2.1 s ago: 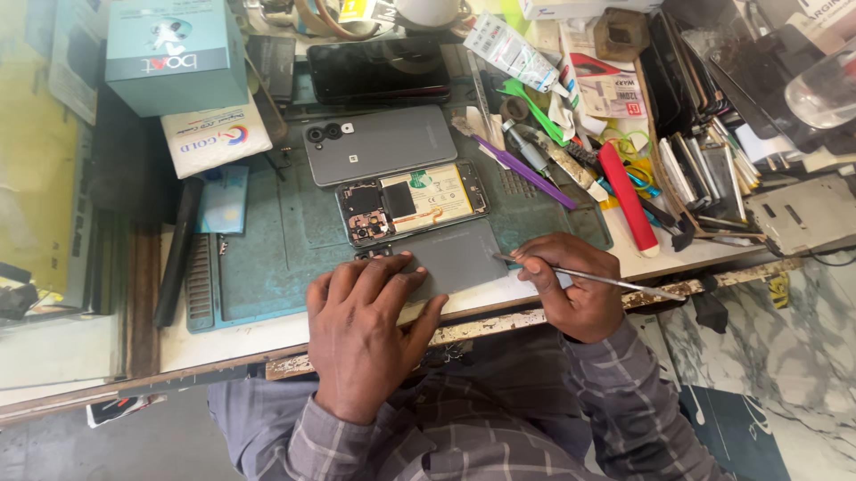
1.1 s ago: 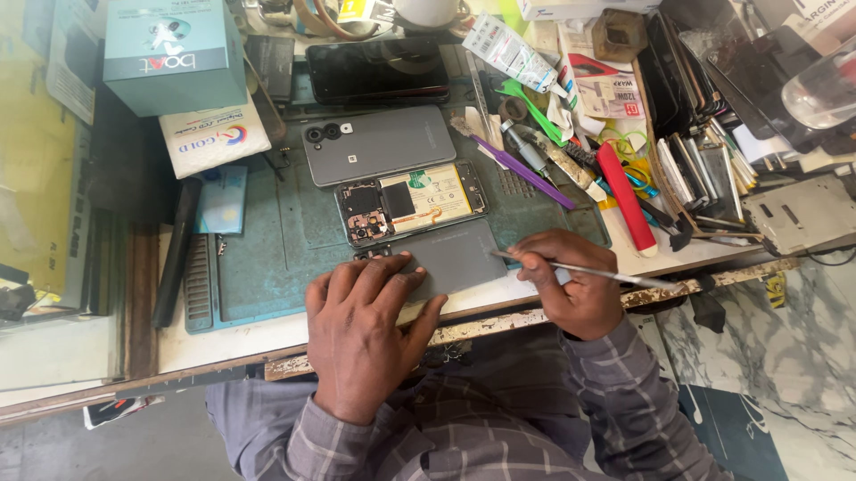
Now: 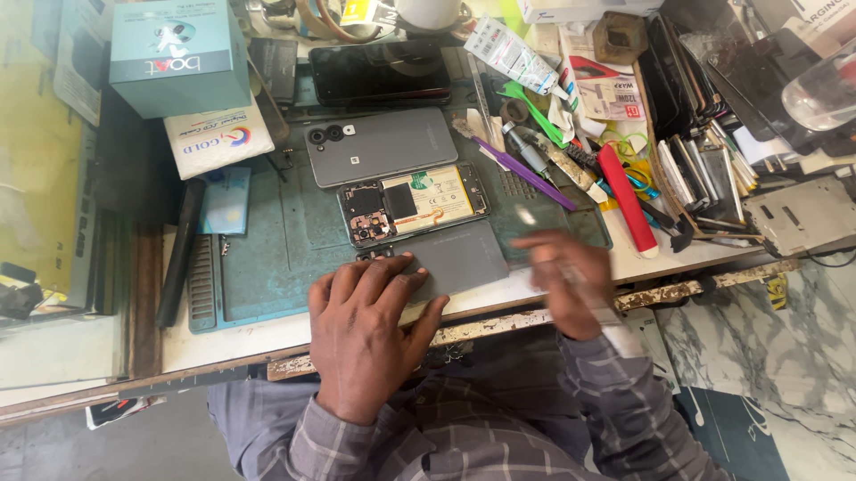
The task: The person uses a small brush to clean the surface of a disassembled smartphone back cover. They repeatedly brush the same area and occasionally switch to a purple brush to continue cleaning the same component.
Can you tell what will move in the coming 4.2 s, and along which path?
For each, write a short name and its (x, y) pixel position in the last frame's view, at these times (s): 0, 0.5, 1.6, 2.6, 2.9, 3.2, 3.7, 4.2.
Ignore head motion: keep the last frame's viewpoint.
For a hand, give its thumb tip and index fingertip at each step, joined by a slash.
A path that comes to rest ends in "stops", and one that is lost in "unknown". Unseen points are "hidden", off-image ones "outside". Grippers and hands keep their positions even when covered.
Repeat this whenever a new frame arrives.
thin metal pry tool: (575, 281) (615, 302) (582, 246) (562, 265) (566, 263) (567, 264) (559, 270) (550, 274)
right hand: (533, 242)/(513, 234) (598, 255)/(543, 236) (535, 247)/(530, 232) (514, 257)/(513, 246) (513, 255)/(513, 244) (514, 253)/(513, 245) (510, 262)/(511, 251) (508, 265)/(510, 252)

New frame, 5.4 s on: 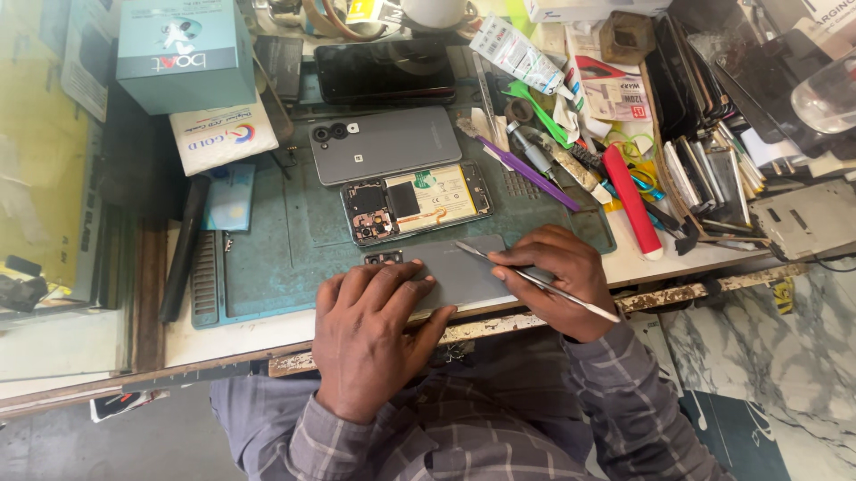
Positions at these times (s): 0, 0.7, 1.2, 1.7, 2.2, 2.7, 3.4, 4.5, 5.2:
thin metal pry tool: (538, 281) (540, 280) (549, 315) (651, 227) (607, 234) (603, 235) (612, 271) (584, 306) (585, 303)
gray phone back cover with square camera frame: (441, 273) (441, 273) (437, 272) (442, 270) (434, 262) (434, 259) (429, 262) stops
left hand: (445, 311)/(425, 280) (450, 312)/(423, 281) (455, 326)/(448, 308) (465, 336)/(435, 318) (437, 296)/(434, 275) (436, 296)/(433, 276) stops
right hand: (495, 272)/(496, 254) (502, 270)/(504, 252) (515, 334)/(505, 317) (623, 225)/(601, 219) (581, 234)/(567, 227) (554, 242)/(546, 241) (544, 261)/(546, 259) (521, 285)/(527, 273) (522, 281)/(529, 271)

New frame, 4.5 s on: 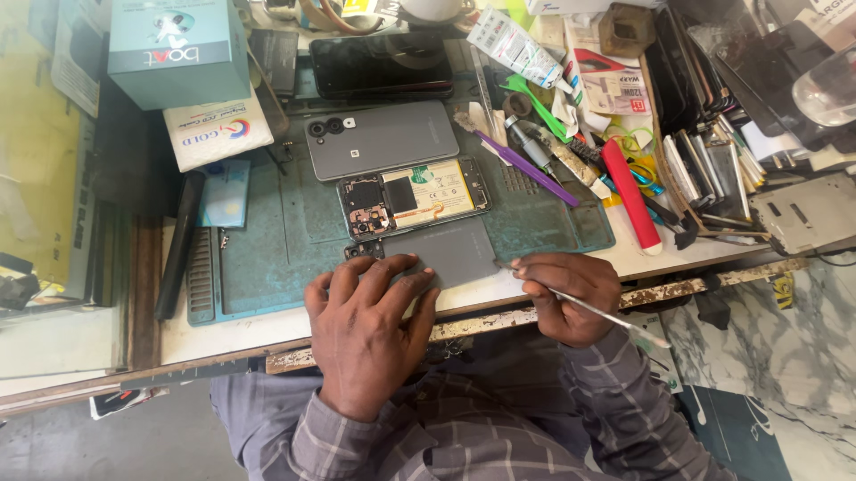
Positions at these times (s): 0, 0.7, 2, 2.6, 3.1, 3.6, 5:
thin metal pry tool: (582, 303) (583, 300) (580, 297) (584, 290) (586, 286) (592, 282) (591, 281)
right hand: (518, 282)/(525, 270) (519, 278)/(526, 268) (516, 274)/(523, 264) (520, 270)/(523, 263) (524, 271)/(527, 265) (528, 268)/(531, 262) (531, 268)/(533, 264)

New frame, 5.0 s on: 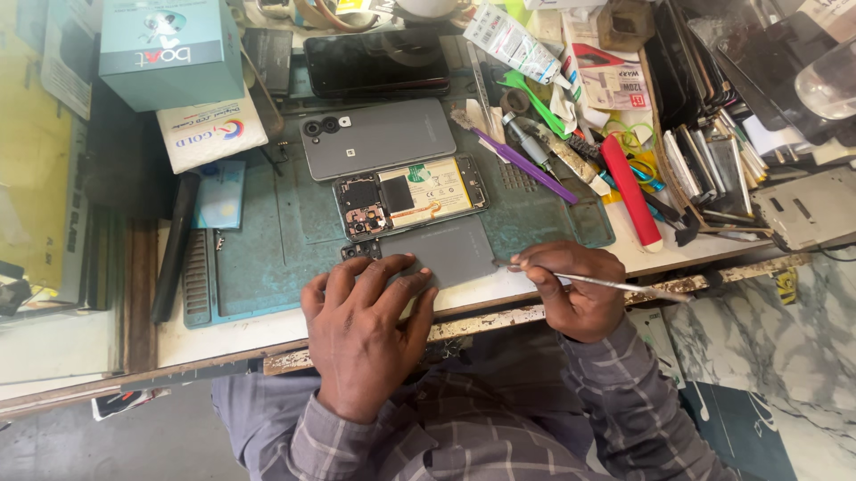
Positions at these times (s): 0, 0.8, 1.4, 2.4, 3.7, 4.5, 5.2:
thin metal pry tool: (591, 281) (594, 283) (587, 286) (588, 277) (584, 273) (602, 249) (576, 197)
right hand: (531, 267)/(532, 263) (526, 268)/(533, 262) (524, 270)/(529, 263) (527, 263)/(529, 259) (531, 265)/(533, 264) (541, 253)/(538, 253) (530, 219)/(528, 229)

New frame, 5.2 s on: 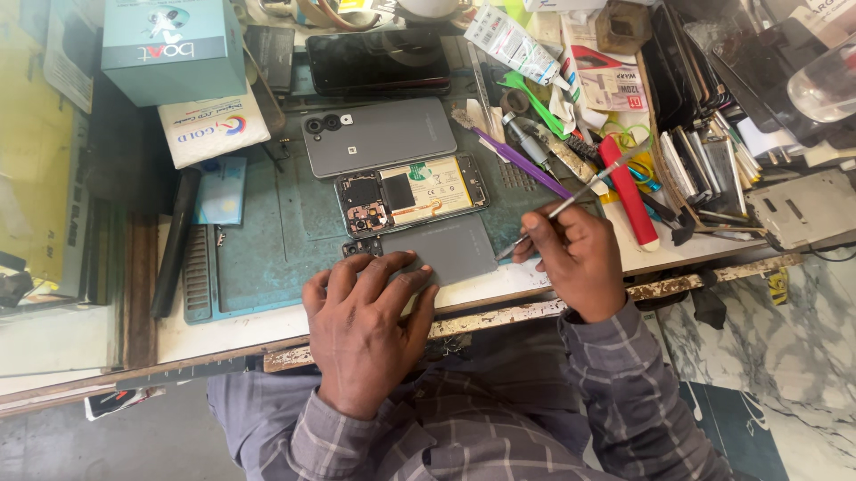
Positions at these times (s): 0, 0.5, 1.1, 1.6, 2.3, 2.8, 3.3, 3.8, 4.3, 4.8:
thin metal pry tool: (574, 198) (553, 187) (541, 192) (547, 186) (540, 196) (551, 183) (551, 184) (553, 184) stops
right hand: (529, 220)/(526, 230) (521, 209)/(518, 220) (510, 217)/(513, 230) (517, 213)/(518, 222) (509, 223)/(511, 231) (516, 208)/(514, 215) (516, 209)/(511, 214) (513, 212)/(510, 218) (520, 209)/(518, 215) (519, 208)/(516, 213)

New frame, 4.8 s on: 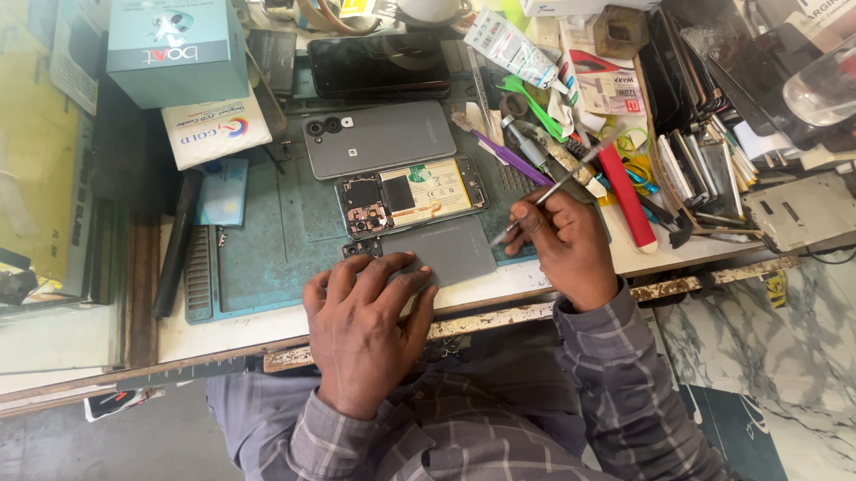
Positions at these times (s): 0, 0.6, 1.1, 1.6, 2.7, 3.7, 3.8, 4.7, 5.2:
thin metal pry tool: (558, 184) (554, 191) (548, 190) (548, 193) (550, 195) (550, 195) (544, 198) (545, 202) (553, 206)
right hand: (518, 209)/(515, 214) (519, 211)/(516, 217) (513, 216)/(512, 224) (511, 220)/(509, 228) (515, 221)/(514, 230) (516, 221)/(514, 228) (507, 227)/(507, 234) (508, 233)/(509, 239) (513, 234)/(511, 234)

